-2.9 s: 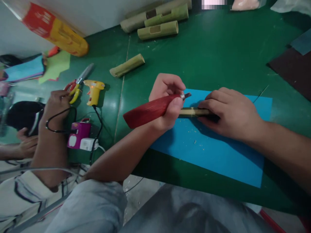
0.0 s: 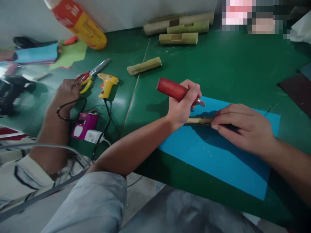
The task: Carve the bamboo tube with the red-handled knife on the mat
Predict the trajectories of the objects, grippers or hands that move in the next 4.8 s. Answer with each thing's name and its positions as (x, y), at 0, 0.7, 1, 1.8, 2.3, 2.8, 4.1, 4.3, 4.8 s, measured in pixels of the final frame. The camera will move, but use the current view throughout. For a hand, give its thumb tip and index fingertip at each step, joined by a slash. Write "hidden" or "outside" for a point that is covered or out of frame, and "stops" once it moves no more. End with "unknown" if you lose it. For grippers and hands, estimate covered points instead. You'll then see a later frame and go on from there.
red-handled carving knife: (179, 92) (185, 92) (185, 91) (185, 90) (185, 90) (185, 90) (200, 113) (200, 112) (199, 97)
thin dark green bamboo tube: (210, 122) (226, 127) (226, 127) (226, 127) (226, 127) (226, 127) (222, 125) (221, 125) (217, 123)
thin bamboo sliver: hidden (204, 125) (204, 125) (250, 93) (225, 76) stops
left hand: (206, 78)/(197, 97) (212, 83)/(201, 98) (211, 82)/(201, 97) (215, 80)/(201, 98) (217, 80)/(201, 98) (219, 82)/(200, 97) (237, 116)/(215, 119) (236, 115)/(213, 119) (230, 115)/(214, 109)
right hand: (213, 123)/(209, 129) (204, 122)/(208, 127) (203, 123)/(209, 126) (249, 87)/(249, 87) (243, 95)/(247, 96) unknown

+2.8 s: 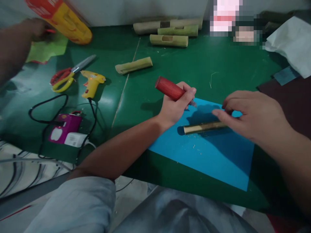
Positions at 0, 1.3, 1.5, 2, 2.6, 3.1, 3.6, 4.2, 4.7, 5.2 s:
red-handled carving knife: (174, 91) (189, 113) (189, 113) (188, 98) (182, 101) (182, 100) (181, 101) (182, 101) (180, 104) (175, 102)
thin dark green bamboo tube: (214, 126) (209, 124) (209, 124) (205, 123) stops
left hand: (205, 84)/(190, 98) (221, 116)/(202, 119) (220, 115)/(201, 119) (216, 115)/(202, 110) (205, 120)/(200, 110) (205, 118)/(199, 111) (204, 118)/(198, 111) (204, 120)/(198, 112) (205, 122)/(196, 114) (202, 115)/(189, 112)

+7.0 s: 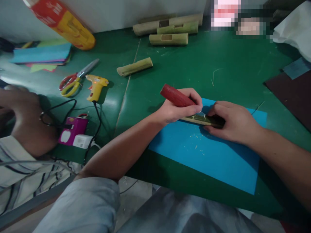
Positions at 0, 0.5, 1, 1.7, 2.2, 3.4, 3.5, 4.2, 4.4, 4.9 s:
red-handled carving knife: (181, 100) (182, 100) (182, 102) (173, 99) (172, 97) (182, 102) (182, 104) (173, 100) (172, 97) (171, 96)
left hand: (206, 116)/(200, 109) (206, 117)/(201, 110) (208, 119)/(199, 113) (198, 107)/(188, 110) (197, 104)/(191, 107) (206, 121)/(203, 113) (205, 121)/(202, 114) (201, 112)/(189, 111) (198, 109)/(188, 110) (196, 107)/(189, 108)

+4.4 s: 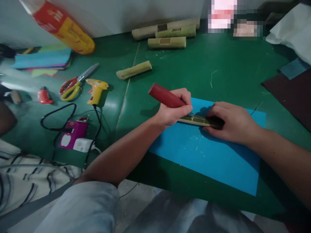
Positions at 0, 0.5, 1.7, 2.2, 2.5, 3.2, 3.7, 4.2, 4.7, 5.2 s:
red-handled carving knife: (171, 100) (170, 98) (173, 97) (172, 98) (166, 111) (167, 113) (164, 112) (165, 114) (166, 110) (166, 111)
left hand: (197, 111)/(187, 112) (194, 109)/(188, 110) (198, 118)/(191, 109) (197, 112)/(192, 105) (184, 127)/(179, 112) (175, 121)/(177, 110) (172, 118)/(175, 110) (172, 123)/(175, 111) (174, 111)/(175, 108) (173, 111)/(175, 108)

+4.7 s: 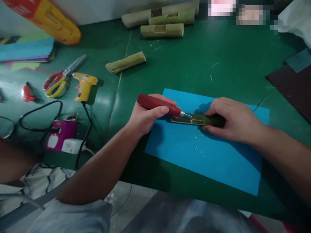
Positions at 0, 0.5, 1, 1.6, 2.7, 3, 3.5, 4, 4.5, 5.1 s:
red-handled carving knife: (163, 107) (162, 108) (162, 113) (164, 108) (161, 109) (163, 114) (163, 110) (174, 116) (175, 121) (177, 112)
left hand: (171, 109)/(173, 104) (169, 108)/(172, 104) (172, 124)/(176, 110) (174, 110)/(174, 105) (171, 114)/(174, 106) (177, 128)/(179, 111) (173, 113)/(177, 105) (190, 126)/(189, 114) (198, 134)/(199, 123) (207, 120)/(200, 118)

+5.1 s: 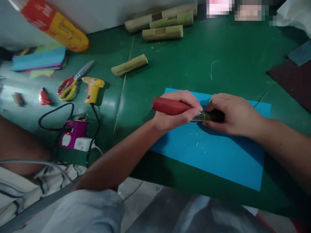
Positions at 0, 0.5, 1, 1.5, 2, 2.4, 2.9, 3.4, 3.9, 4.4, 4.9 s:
red-handled carving knife: (177, 108) (175, 110) (166, 107) (164, 104) (163, 102) (175, 105) (177, 106) (167, 105) (162, 104) (171, 111) (164, 107)
left hand: (205, 115)/(199, 113) (208, 116)/(195, 118) (194, 107)/(188, 113) (190, 104)/(184, 111) (187, 101)/(185, 109) (201, 110)/(198, 109) (206, 113)/(198, 112) (195, 106)/(189, 111) (188, 101)/(184, 108) (202, 115)/(192, 113) (193, 102)/(191, 105)
right hand: (204, 121)/(209, 116) (204, 121)/(210, 116) (204, 121)/(209, 116) (204, 121)/(209, 116) (205, 121)/(209, 116) (204, 122)/(210, 116) (203, 121)/(210, 116) (204, 121)/(210, 118) (203, 121)/(209, 118) (202, 119)/(204, 115) (203, 117)/(203, 108)

